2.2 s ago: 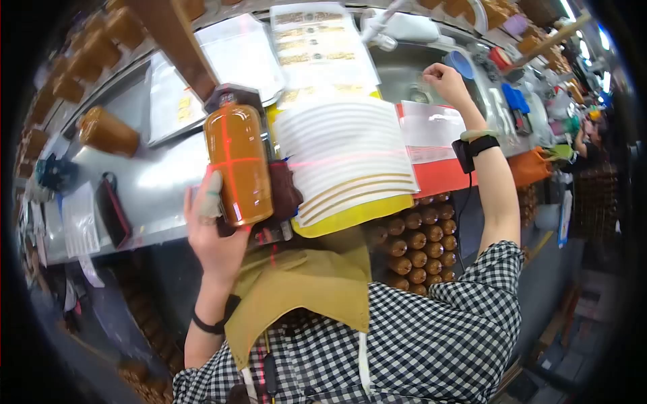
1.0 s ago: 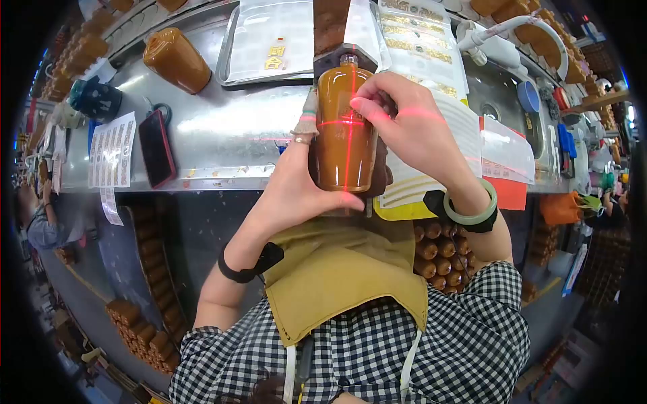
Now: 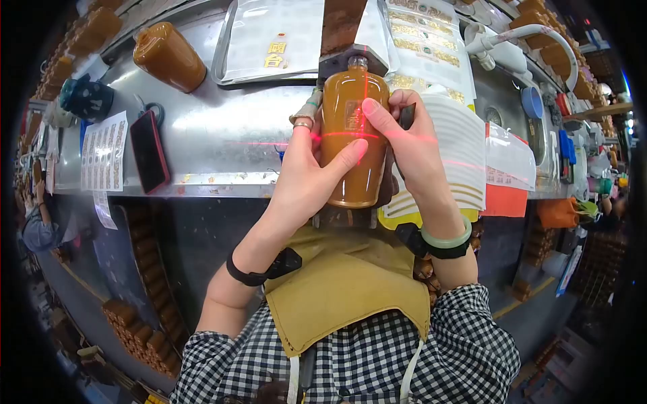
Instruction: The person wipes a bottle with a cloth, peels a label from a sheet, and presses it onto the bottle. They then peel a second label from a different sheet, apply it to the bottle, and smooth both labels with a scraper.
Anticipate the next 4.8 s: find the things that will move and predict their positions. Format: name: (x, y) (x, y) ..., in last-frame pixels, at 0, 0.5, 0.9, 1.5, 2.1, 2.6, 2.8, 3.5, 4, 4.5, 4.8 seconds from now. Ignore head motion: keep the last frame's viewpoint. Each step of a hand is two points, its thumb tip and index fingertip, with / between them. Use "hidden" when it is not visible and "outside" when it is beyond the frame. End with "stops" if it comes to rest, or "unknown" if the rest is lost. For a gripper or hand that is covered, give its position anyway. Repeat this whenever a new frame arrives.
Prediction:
dark flat scraper: (405, 117) (410, 143) (408, 140) (408, 140) (408, 135) (409, 135) (409, 135) (381, 187) (383, 187) (381, 188) (441, 151)
square gold character label: (356, 114) (361, 115) (361, 115) (363, 114) (363, 116) (365, 115) (366, 115) (370, 113) stops
left hand: (364, 144)/(336, 106) (291, 100)/(309, 93) (364, 145)/(334, 96) (355, 132)/(336, 98) (353, 107)/(337, 93) (355, 116)/(335, 86) (355, 118)/(334, 84) (363, 129)/(339, 85) (366, 126)/(345, 86) (364, 124)/(346, 88) (290, 85)/(296, 71)
right hand: (365, 104)/(384, 103) (388, 102)/(390, 110) (369, 127)/(387, 126) (375, 114)/(390, 116) (371, 116)/(390, 118) (373, 121)/(389, 116) (373, 121)/(390, 115) (383, 173)/(382, 153) (381, 172)/(382, 152) (380, 172)/(382, 152) (454, 138)/(452, 122)

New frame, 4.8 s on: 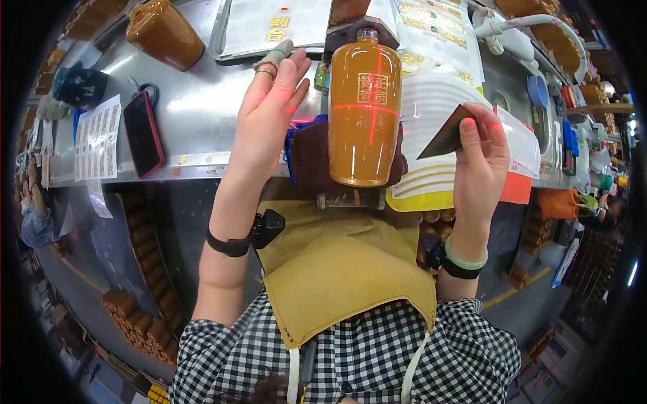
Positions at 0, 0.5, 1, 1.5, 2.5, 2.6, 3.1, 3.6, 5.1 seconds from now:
brown ceramic bottle: (364, 111) (362, 111) (360, 112) (360, 110) (348, 117) (346, 118) (355, 115) (364, 116) (369, 117)
dark flat scraper: (448, 134) (415, 128) (412, 128) (426, 91) (405, 48) (377, 85) (421, 47) (462, 65) (449, 146)
square gold character label: (372, 89) (370, 88) (367, 89) (366, 89) (377, 99) (376, 101) (346, 93) (352, 93) (378, 94)
left hand: (285, 61)/(293, 47) (362, 93)/(334, 51) (356, 95)/(336, 55) (349, 76)/(339, 47) (227, 83)/(320, 78) (226, 83)/(326, 81) (277, 64)/(341, 79) (295, 56)/(362, 83) (369, 128)/(352, 70)
right hand: (462, 121)/(460, 105) (378, 118)/(391, 116) (374, 120)/(391, 115) (430, 86)/(437, 61) (416, 54)/(409, 44) (407, 90)/(392, 82) (435, 55)/(433, 41) (463, 75)/(474, 60) (418, 126)/(433, 130)

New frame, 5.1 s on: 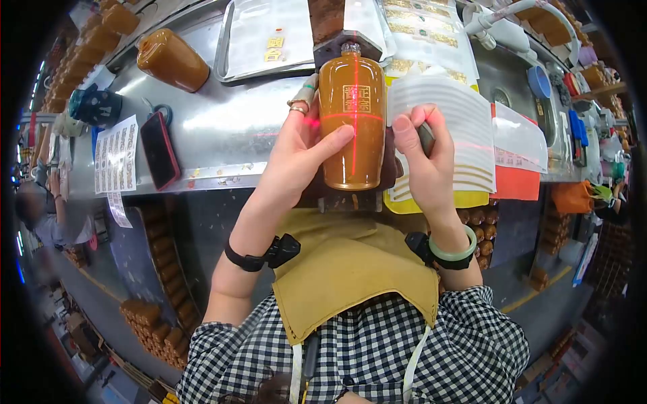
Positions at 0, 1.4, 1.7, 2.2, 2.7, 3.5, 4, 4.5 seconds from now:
dark flat scraper: (426, 138) hidden (396, 95) (395, 94) (387, 89) (387, 88) (388, 88) (395, 104)
left hand: (349, 129)/(333, 81) (312, 104)/(324, 88) (294, 96)/(319, 87) (344, 126)/(322, 79) (319, 123)/(316, 83) (345, 130)/(317, 81) (345, 128)/(316, 80) (247, 92)/(291, 83)
right hand: (394, 122)/(409, 126) (480, 59)/(485, 59) (380, 93)/(385, 81) (353, 96)/(375, 84) (343, 88)/(370, 84) (339, 90)/(371, 85) (342, 91)/(370, 84) (358, 84)/(375, 94)

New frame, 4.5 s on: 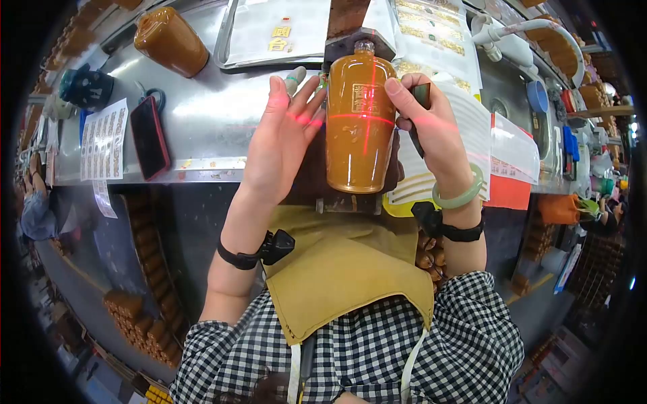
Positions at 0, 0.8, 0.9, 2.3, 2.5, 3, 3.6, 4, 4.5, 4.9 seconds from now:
dark flat scraper: (419, 109) (414, 125) (395, 155) (384, 175) (422, 150) (432, 130) (413, 132) (413, 119) (411, 100) (406, 99)
square gold character label: (365, 99) (367, 98) (366, 99) (366, 99) (366, 98) (366, 98) (386, 102) (360, 96) (367, 98) (365, 99)
left hand: (266, 78)/(308, 74) (358, 119)/(338, 81) (355, 118)/(339, 81) (326, 103)/(338, 87) (287, 88)/(312, 79) (286, 80)/(318, 76) (246, 81)/(332, 112) (296, 68)/(349, 84) (376, 129)/(347, 82) (373, 130)/(342, 79)
right hand: (385, 84)/(397, 96) (420, 107)/(418, 90) (406, 137)/(406, 114) (393, 156)/(391, 137) (439, 139)/(437, 121) (413, 100)/(407, 99) (407, 91)/(388, 85) (414, 95)/(402, 80) (383, 93)/(391, 76) (374, 95)/(390, 71)

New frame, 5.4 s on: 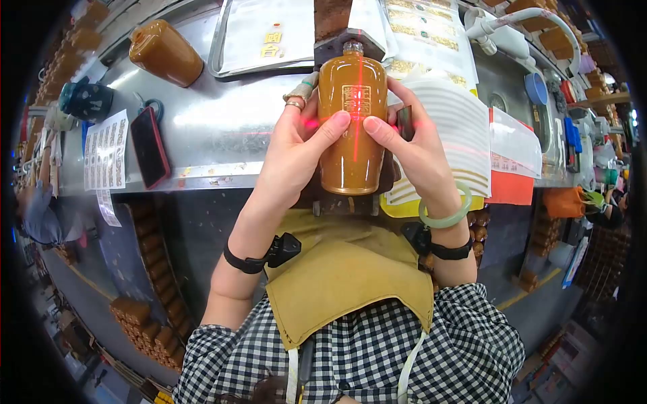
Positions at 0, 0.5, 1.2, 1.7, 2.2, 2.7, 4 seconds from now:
dark flat scraper: (404, 122) (404, 116) (377, 137) (354, 156) (339, 72) (377, 46) (375, 69)
left hand: (348, 114)/(332, 77) (351, 109)/(330, 72) (329, 78)/(325, 61) (262, 70)/(299, 70) (262, 76)/(302, 76) (273, 72)/(313, 71) (326, 108)/(328, 93)
right hand: (365, 125)/(384, 83) (397, 118)/(403, 74) (376, 171)/(356, 150) (365, 186)/(341, 183) (356, 81)/(347, 61) (384, 60)/(374, 43) (390, 80)/(377, 58)

